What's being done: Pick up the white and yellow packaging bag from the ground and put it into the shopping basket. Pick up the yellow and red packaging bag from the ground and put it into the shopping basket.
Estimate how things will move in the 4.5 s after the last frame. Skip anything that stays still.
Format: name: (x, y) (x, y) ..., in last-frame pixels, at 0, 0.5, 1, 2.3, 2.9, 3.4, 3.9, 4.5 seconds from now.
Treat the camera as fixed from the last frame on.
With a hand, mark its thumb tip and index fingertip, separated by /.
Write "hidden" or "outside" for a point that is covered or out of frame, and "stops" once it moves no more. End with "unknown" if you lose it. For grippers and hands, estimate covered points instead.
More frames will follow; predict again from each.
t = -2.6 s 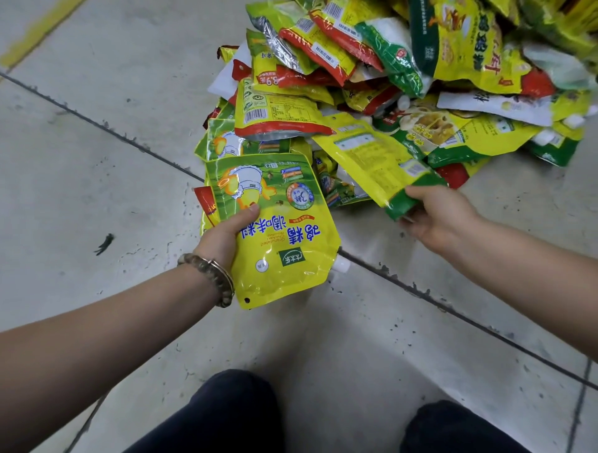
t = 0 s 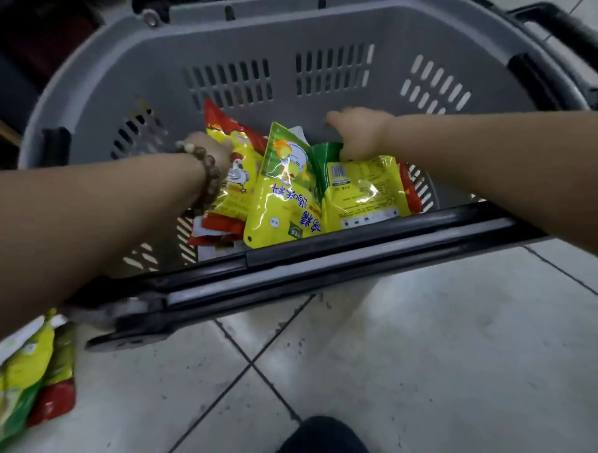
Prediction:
yellow-green spouted pouch with blue lettering: hidden (276, 198) (291, 189) hidden hidden hidden hidden hidden
yellow pouch with green end: (364, 191) (350, 199) stops
white mushroom seasoning packet: outside outside outside outside (3, 349) outside outside outside
yellow spouted pouch with green base: (6, 392) (6, 392) (6, 392) (6, 392) (30, 375) outside outside outside
right hand: (345, 149)/(333, 122) (295, 240)/(259, 177) (287, 203)/(269, 146) (9, 356)/(16, 307) (30, 322)/(45, 304) outside outside outside

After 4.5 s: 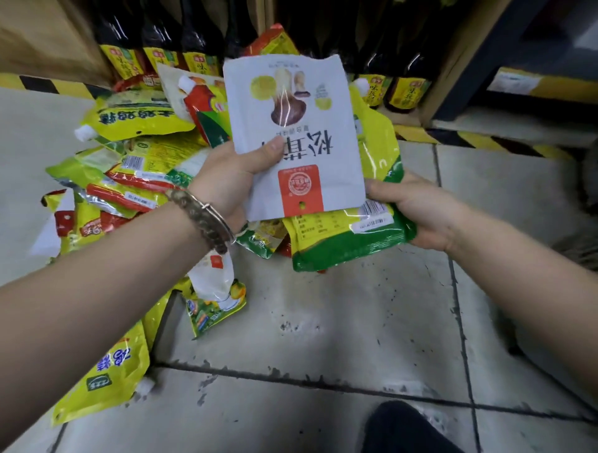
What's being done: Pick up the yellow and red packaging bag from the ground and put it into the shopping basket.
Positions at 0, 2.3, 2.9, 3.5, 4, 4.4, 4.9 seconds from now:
white mushroom seasoning packet: (294, 135) outside outside hidden hidden hidden hidden
yellow spouted pouch with green base: (364, 205) outside hidden hidden hidden hidden hidden
large yellow and dark green bouillon pouch: (217, 126) (217, 126) (217, 126) (217, 126) (217, 126) (252, 151) (255, 144)
left hand: (284, 145)/(291, 137) outside outside (299, 135)/(292, 79) (263, 205)/(264, 173) (277, 186)/(278, 164) (253, 168)/(251, 134)
right hand: (348, 192)/(334, 186) outside unknown

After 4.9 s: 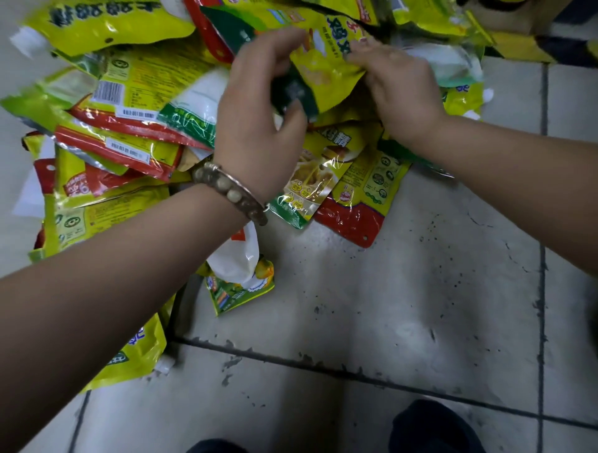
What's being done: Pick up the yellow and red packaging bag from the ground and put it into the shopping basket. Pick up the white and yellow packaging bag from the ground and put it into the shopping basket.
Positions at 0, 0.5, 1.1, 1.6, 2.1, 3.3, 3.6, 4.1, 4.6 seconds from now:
large yellow and dark green bouillon pouch: (304, 56) (293, 130) (326, 89) (255, 168) (157, 209) (254, 307) (250, 219) (237, 223) (264, 225)
white bag with green trim: (198, 110) (198, 110) (198, 110) (248, 125) (285, 136) (203, 199) (173, 178) (171, 184) (179, 172)
yellow Shuanghui pouch with white hen: hidden hidden hidden hidden (246, 72) (246, 72) (246, 72) (261, 26) outside
left hand: (292, 103)/(291, 41) (289, 133)/(266, 87) (316, 107)/(299, 78) (252, 154)/(210, 143) (177, 185)/(130, 189) (171, 160)/(197, 159) (96, 144)/(108, 151) (105, 148)/(109, 148) (126, 124)/(125, 128)
right hand: (370, 71)/(348, 49) (328, 127)/(325, 105) (348, 122)/(353, 67) (271, 145)/(272, 113) (275, 160)/(289, 171) (214, 216)/(204, 170) (269, 127)/(269, 75) (306, 42)/(301, 49) outside

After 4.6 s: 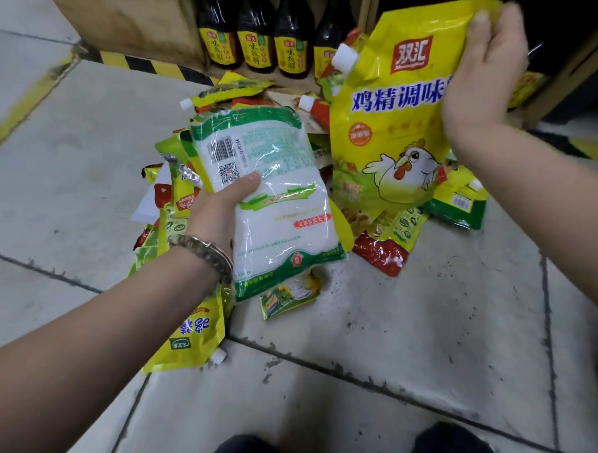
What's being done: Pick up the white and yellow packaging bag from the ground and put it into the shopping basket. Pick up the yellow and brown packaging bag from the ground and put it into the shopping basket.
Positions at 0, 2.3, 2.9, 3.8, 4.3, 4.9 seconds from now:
large yellow and dark green bouillon pouch: (342, 227) hidden outside hidden hidden hidden
white bag with green trim: (271, 198) outside outside hidden hidden hidden
red-topped yellow spouted pouch with rooster: (325, 117) (325, 117) (325, 117) (325, 117) (344, 121) (365, 81)
right hand: (481, 16)/(473, 38) outside outside (485, 138)/(501, 88) (353, 154)/(362, 94) (379, 74)/(378, 65)

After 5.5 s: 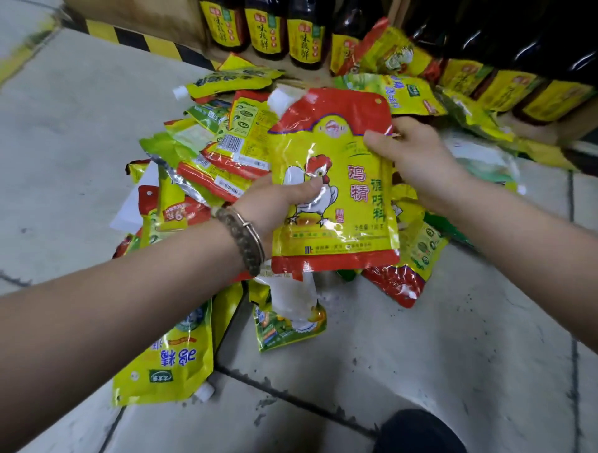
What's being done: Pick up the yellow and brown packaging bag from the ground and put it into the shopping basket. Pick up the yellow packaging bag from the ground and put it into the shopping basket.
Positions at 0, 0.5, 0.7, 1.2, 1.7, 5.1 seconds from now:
red-topped yellow spouted pouch with rooster: (332, 182) (306, 181) (305, 183) (298, 175) (310, 167) hidden
yellow and light green Youxuan packet: (392, 95) (388, 95) (386, 94) (417, 55) (404, 126) hidden
left hand: (340, 165)/(290, 166) (308, 156)/(267, 171) (306, 162)/(268, 174) (275, 163)/(302, 174) (288, 131)/(303, 157) unknown
right hand: (361, 134)/(364, 129) (381, 136)/(363, 88) (399, 111)/(375, 86) (440, 22)/outside (422, 106)/(418, 82) unknown

